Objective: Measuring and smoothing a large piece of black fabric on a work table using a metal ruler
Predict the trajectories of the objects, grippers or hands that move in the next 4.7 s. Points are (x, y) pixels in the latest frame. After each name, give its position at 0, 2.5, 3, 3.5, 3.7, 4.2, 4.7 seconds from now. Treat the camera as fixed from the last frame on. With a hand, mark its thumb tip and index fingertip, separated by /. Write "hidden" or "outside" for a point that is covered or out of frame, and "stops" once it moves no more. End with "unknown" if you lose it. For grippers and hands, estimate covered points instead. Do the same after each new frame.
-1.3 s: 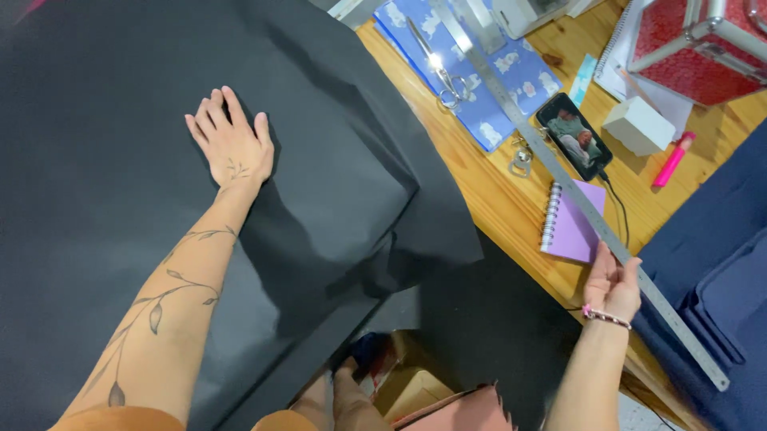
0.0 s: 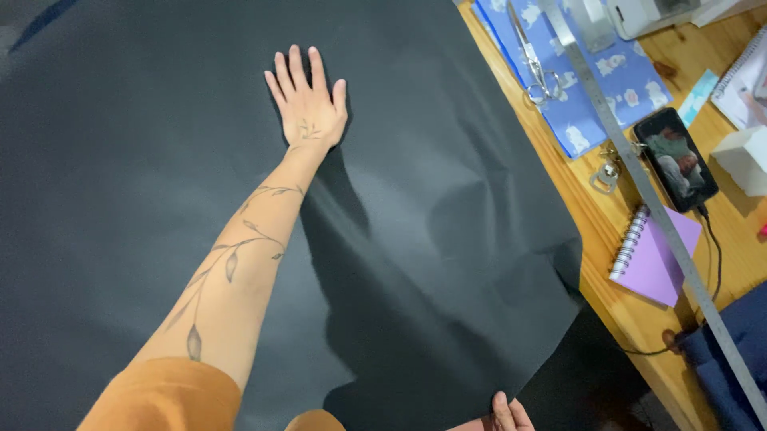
large black fabric sheet: (204, 180) (363, 180) (235, 243) (214, 264) (204, 257) (190, 244) (222, 194)
left hand: (341, 81)/(312, 50) outside outside outside outside (288, 205)/(282, 186) (320, 172)/(310, 136)

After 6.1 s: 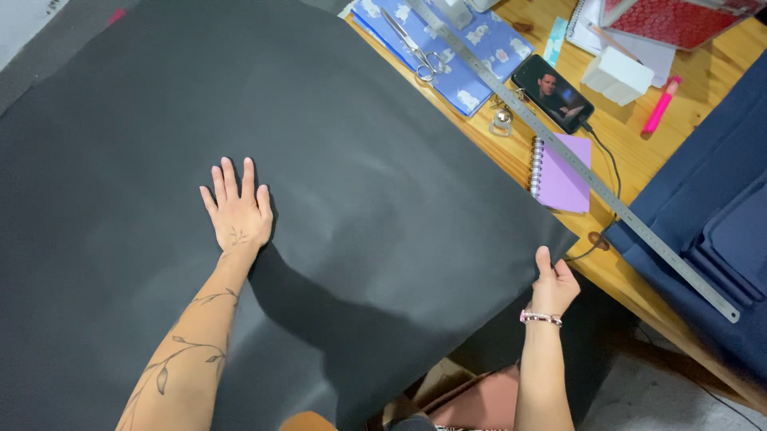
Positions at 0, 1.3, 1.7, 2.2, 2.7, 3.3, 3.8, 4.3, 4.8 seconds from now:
large black fabric sheet: (180, 227) (140, 274) (128, 289) (215, 230) (183, 239) (101, 344) (63, 342) (73, 300) (90, 231)
left hand: (264, 186)/(249, 162) (265, 191)/(241, 165) (198, 244)/(164, 221) outside outside outside outside (146, 274)/(111, 251) (153, 272)/(124, 248)
right hand: (544, 256)/(548, 259) (267, 185)/(251, 163) (270, 203)/(254, 182) unknown

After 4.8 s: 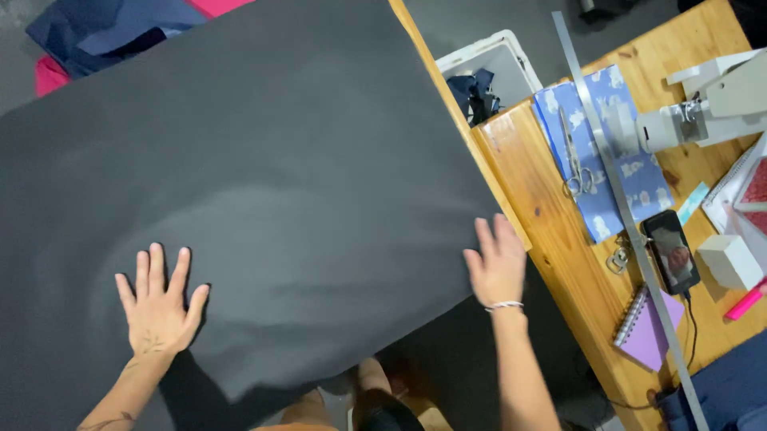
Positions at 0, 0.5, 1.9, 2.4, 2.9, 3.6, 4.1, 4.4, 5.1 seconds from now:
large black fabric sheet: (168, 239) (168, 245) (163, 232) (160, 235) (159, 233) (159, 234) (157, 254) stops
long metal ruler: (630, 227) (630, 227) (630, 227) (630, 227) (630, 227) (630, 227) (630, 227) (630, 227) (613, 254)
right hand: (468, 254)/(481, 225) (417, 191)/(419, 169) (415, 83)/(427, 80) (419, 85)/(430, 83) (422, 83)/(431, 79) (414, 79)/(423, 59) (356, 179)/(360, 155) (445, 239)/(453, 225) (620, 276)/(646, 262)

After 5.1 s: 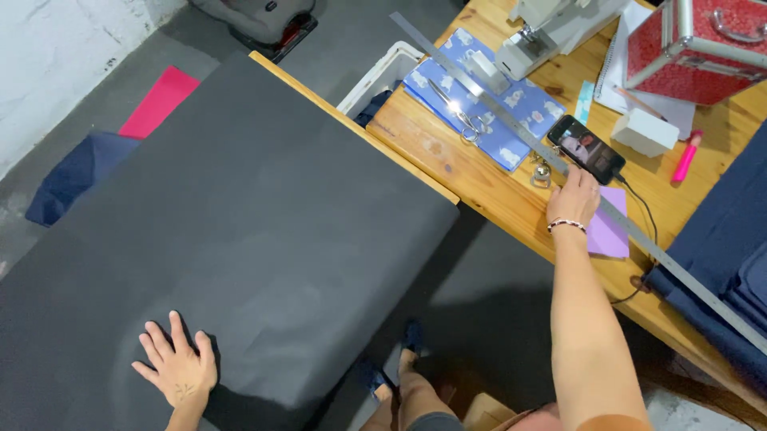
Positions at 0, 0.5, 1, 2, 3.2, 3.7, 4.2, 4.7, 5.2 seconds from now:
long metal ruler: (572, 175) (569, 171) (500, 179) (351, 253) (346, 260) (353, 260) (360, 263) (354, 261) (342, 266)
left hand: (200, 334)/(173, 314) (200, 336)/(171, 315) (203, 334)/(175, 313) (199, 291)/(177, 299) (122, 178)/(115, 182) (134, 175)/(130, 164) (134, 173)/(127, 162) (137, 168)/(127, 160) (165, 206)/(150, 188)
right hand: (560, 187)/(573, 166) (572, 178)/(576, 163) (474, 202)/(475, 177) (287, 345)/(297, 314) unknown

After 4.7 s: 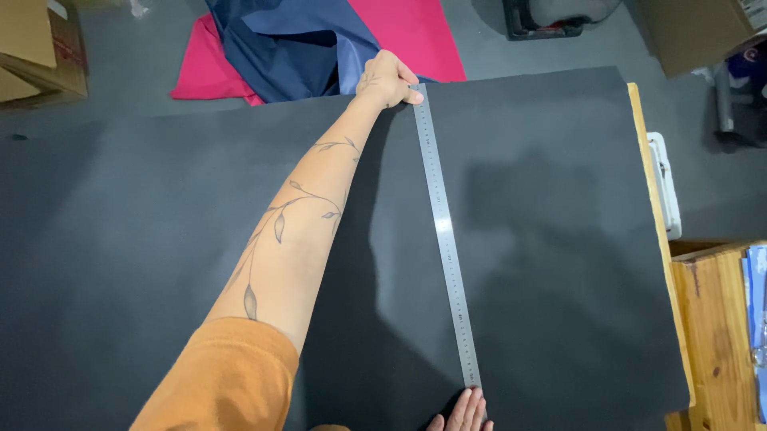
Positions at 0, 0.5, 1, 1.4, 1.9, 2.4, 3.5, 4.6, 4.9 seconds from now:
large black fabric sheet: (300, 281) (300, 281) (300, 281) (300, 281) (300, 281) (300, 281) outside outside (313, 380)
long metal ruler: (457, 297) (473, 315) (482, 376) (474, 387) (444, 343) (430, 335) (432, 342) (434, 340) (449, 352)
left hand: (421, 101)/(417, 83) (461, 196)/(472, 172) (462, 369)/(463, 332) (457, 368)/(459, 323) (456, 362)/(447, 333) (455, 364)/(440, 338) (429, 319)/(409, 299) (430, 318)/(415, 296) (444, 339)/(422, 312)
right hand: (442, 411)/(469, 390) (442, 414)/(468, 388) (444, 417)/(467, 392) (449, 425)/(478, 409) outside/(433, 418) (424, 406)/(406, 416) outside outside outside

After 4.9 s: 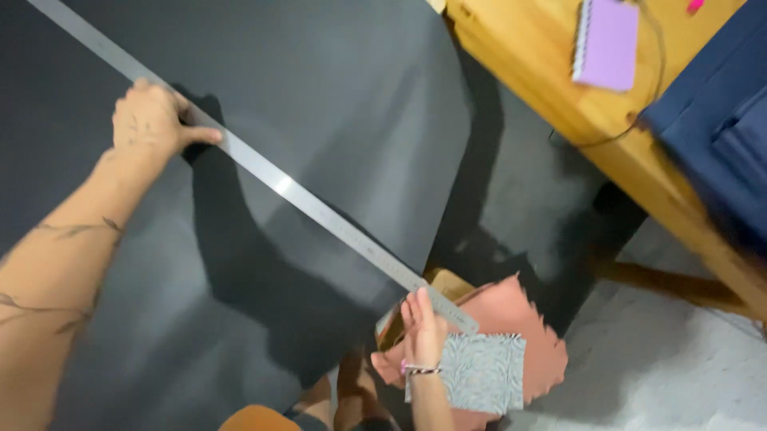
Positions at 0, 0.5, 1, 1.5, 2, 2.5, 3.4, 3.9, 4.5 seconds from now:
large black fabric sheet: (108, 251) (82, 200) stops
long metal ruler: (228, 141) (223, 145) (215, 132) outside outside outside stops
left hand: (223, 138)/(178, 129) (221, 150)/(189, 126) (228, 163)/(141, 64) (231, 159)/(138, 80) (224, 161)/(135, 87) (237, 165)/(145, 89) (123, 203)/(50, 196) (14, 396)/outside (13, 399)/outside
right hand: (422, 292)/(420, 293) (336, 227)/(339, 221) (348, 214)/(342, 216) (551, 133)/(537, 140) (635, 92)/(622, 103) (592, 67)/(566, 90) (212, 136)/(185, 99) (218, 132)/(196, 85) (219, 136)/(197, 86)

